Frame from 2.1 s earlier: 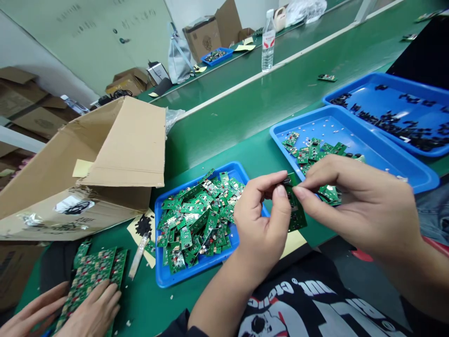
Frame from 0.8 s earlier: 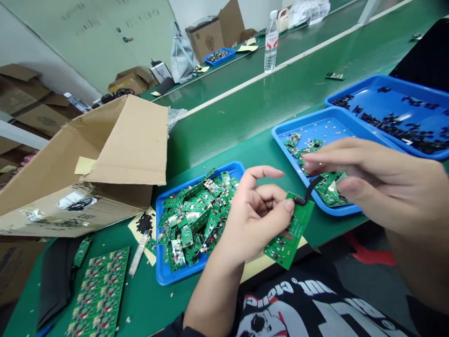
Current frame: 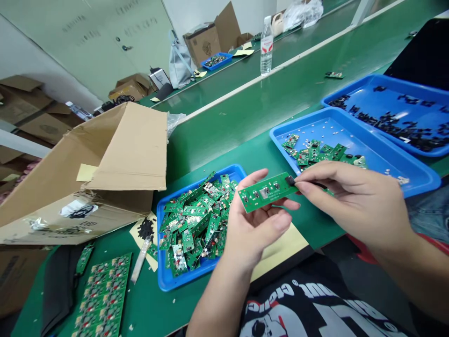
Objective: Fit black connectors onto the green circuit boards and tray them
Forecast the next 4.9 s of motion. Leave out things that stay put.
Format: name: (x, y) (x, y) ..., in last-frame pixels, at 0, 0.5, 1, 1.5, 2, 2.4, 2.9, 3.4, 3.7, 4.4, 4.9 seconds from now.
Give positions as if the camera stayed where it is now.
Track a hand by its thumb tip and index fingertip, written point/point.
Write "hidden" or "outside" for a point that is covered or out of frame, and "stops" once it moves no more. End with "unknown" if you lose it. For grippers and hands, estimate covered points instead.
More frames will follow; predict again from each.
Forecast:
green circuit board: (267, 192) (262, 195) (260, 196) (257, 197) (254, 202) (257, 175) (255, 173) (258, 175) (258, 178) (264, 186) (275, 208)
short black foam strip: (292, 181) (287, 189) (287, 189) (284, 194) (285, 213) (278, 198) (279, 195) (278, 200) (278, 204) (277, 214) (278, 229)
left hand: (292, 210)/(269, 174) (287, 187)/(277, 179) (285, 185)/(275, 179) (291, 197)/(278, 184) (292, 207)/(280, 191) (288, 206)/(271, 185) (285, 203)/(285, 196) (281, 207)/(284, 203) (282, 210)/(287, 207) (287, 228)/(268, 204) (285, 238)/(269, 203)
right hand: (294, 181)/(291, 189) (297, 191)/(289, 202) (300, 189)/(295, 199) (297, 186)/(281, 189) (296, 204)/(282, 210) (289, 189)/(279, 199) (297, 192)/(279, 194) (305, 199)/(289, 209) (297, 197)/(281, 200) (299, 194)/(282, 212) (289, 209)/(278, 227)

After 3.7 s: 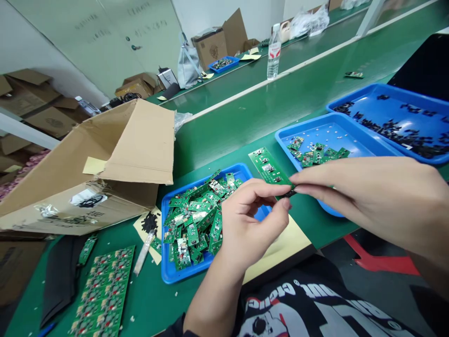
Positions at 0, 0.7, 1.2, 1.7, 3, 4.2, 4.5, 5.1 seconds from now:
green circuit board: (270, 170) (276, 177) (286, 197) (284, 198) (283, 210) (289, 203) (287, 203) (287, 213)
short black foam strip: (289, 194) (288, 203) (289, 217) (291, 204) (274, 186) (281, 184) (280, 185) (288, 190)
left hand: (293, 200)/(298, 196) (297, 217)/(280, 194) (295, 225)/(281, 193) (323, 214)/(299, 190) (283, 189)/(276, 186) (284, 190)/(284, 185) (283, 190)/(283, 182) (291, 194)/(294, 189)
right hand: (308, 187)/(292, 191) (310, 185)/(293, 201) (300, 198)/(289, 215) (300, 191)/(292, 204) (293, 186)/(290, 196) (299, 184)/(302, 199) (297, 180)/(296, 195) (309, 181)/(295, 192)

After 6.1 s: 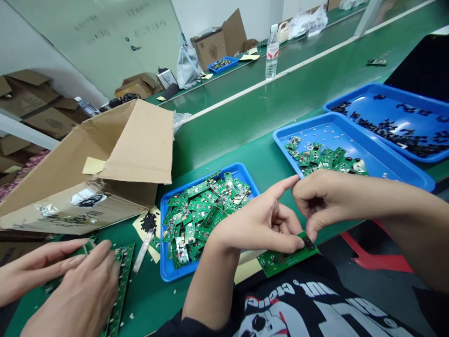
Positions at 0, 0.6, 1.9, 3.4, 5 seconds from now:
green circuit board: (288, 256) (282, 222) hidden hidden hidden
short black foam strip: (309, 242) (286, 200) hidden hidden hidden
left hand: (307, 264)/(304, 180) (302, 206)/(265, 164) (308, 249)/(312, 239) (311, 244)/(313, 241) unknown
right hand: (300, 242)/(316, 223) (288, 205)/(284, 201) (319, 246)/(324, 256) (311, 241)/(304, 249) unknown

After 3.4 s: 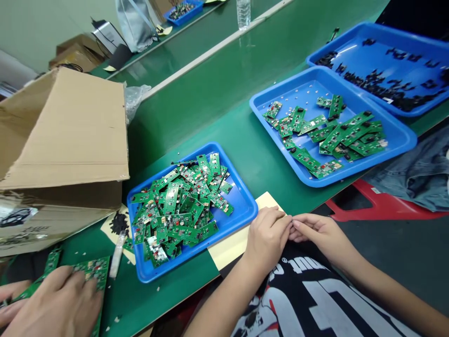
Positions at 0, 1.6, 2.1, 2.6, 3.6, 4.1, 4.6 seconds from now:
long black foam strip: hidden hidden hidden (239, 277) (272, 210) (297, 206) (294, 193)
yellow backing sheet with black foam: (240, 238) hidden hidden (265, 238) (253, 247) stops

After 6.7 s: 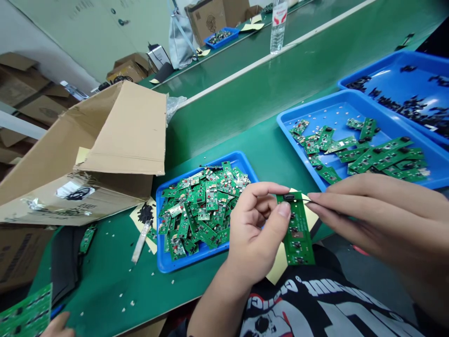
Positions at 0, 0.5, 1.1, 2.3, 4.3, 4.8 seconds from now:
green circuit board: (296, 228) (291, 227) (288, 221) (287, 236) (265, 192) (273, 194)
long black foam strip: (306, 201) (304, 202) (303, 197) (300, 194) (300, 221) (307, 228)
left hand: (295, 198)/(288, 195) (293, 195)/(287, 195) (288, 195)/(287, 196) (306, 205)/(295, 203) (234, 211)/(229, 180) (318, 226)/(273, 175)
right hand: (328, 245)/(329, 225) (338, 214)/(308, 215) (318, 198)/(313, 203) (314, 190)/(305, 189) (307, 206)/(286, 193) (312, 206)/(286, 204)

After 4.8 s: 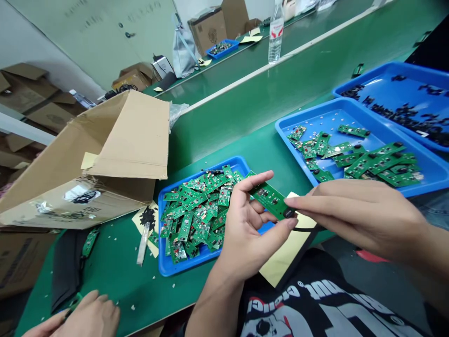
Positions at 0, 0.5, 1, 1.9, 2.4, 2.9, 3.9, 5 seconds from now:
green circuit board: (270, 197) (274, 185) (292, 178) (294, 186) (289, 188) (298, 210) (292, 222) (282, 171)
long black foam strip: (302, 228) (297, 232) (284, 233) (292, 224) (275, 190) (295, 190) (295, 197) (307, 183)
left hand: (312, 226)/(270, 179) (311, 221)/(255, 170) (298, 205)/(279, 199) (297, 203)/(276, 182) (275, 195)/(275, 178) (281, 199)/(294, 184) (306, 212)/(289, 198) (257, 189)/(254, 167)
right hand: (307, 207)/(283, 205) (302, 201)/(291, 212) (298, 200)/(289, 204) (293, 192)/(280, 179) (302, 191)/(288, 190) (308, 185)/(290, 183) (315, 191)/(301, 198) (309, 179)/(299, 185)

